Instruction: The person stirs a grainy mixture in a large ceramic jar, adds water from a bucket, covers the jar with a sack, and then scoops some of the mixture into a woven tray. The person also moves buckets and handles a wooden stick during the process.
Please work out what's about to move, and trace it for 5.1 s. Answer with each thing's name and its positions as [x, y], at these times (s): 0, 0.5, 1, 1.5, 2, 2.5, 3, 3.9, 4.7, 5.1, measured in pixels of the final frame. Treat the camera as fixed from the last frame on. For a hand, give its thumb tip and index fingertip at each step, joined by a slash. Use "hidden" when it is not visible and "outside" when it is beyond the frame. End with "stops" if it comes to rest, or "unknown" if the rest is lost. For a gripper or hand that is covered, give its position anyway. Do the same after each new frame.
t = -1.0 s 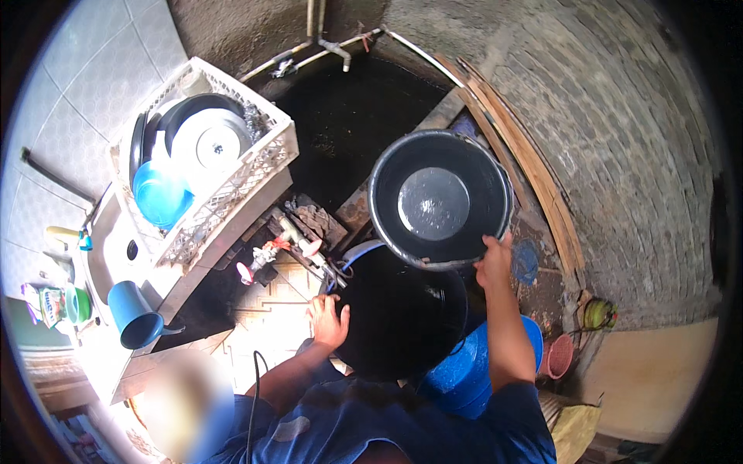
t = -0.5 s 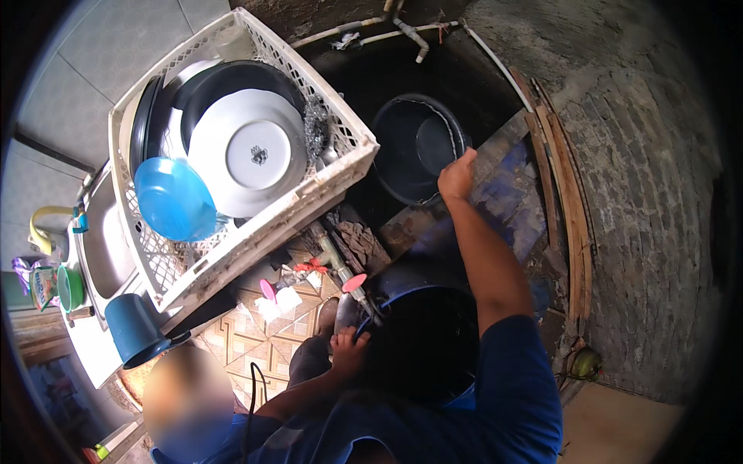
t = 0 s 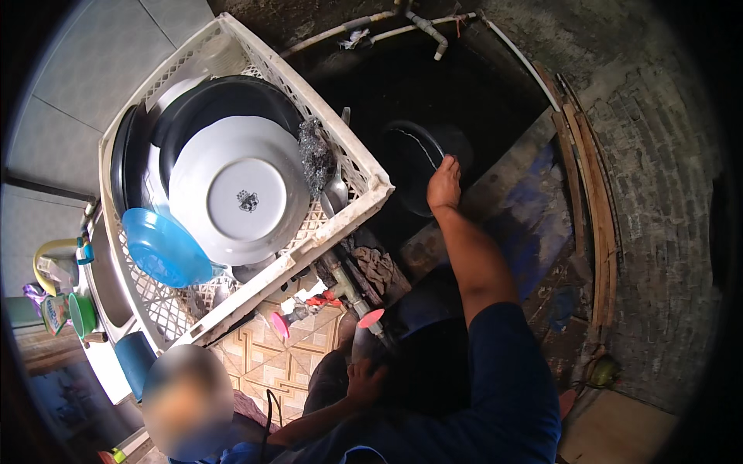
black plastic bucket with wire handle: [425, 166] [414, 162] [404, 175] [413, 177] [466, 211] [548, 424] outside outside [547, 448] [520, 432]
left hand: [381, 380]/[386, 367] [381, 382]/[386, 370] [385, 381]/[390, 369] [383, 379]/[389, 366] [383, 373]/[386, 361] [383, 370]/[379, 360] [480, 455]/[473, 455] outside outside [519, 430]/[513, 430]
right hand: [442, 166]/[445, 158] [414, 184]/[413, 169] [399, 190]/[402, 182] [449, 137]/[449, 152] [554, 186]/[546, 211] [620, 423]/[600, 437] outside outside outside [527, 445]/[535, 430]

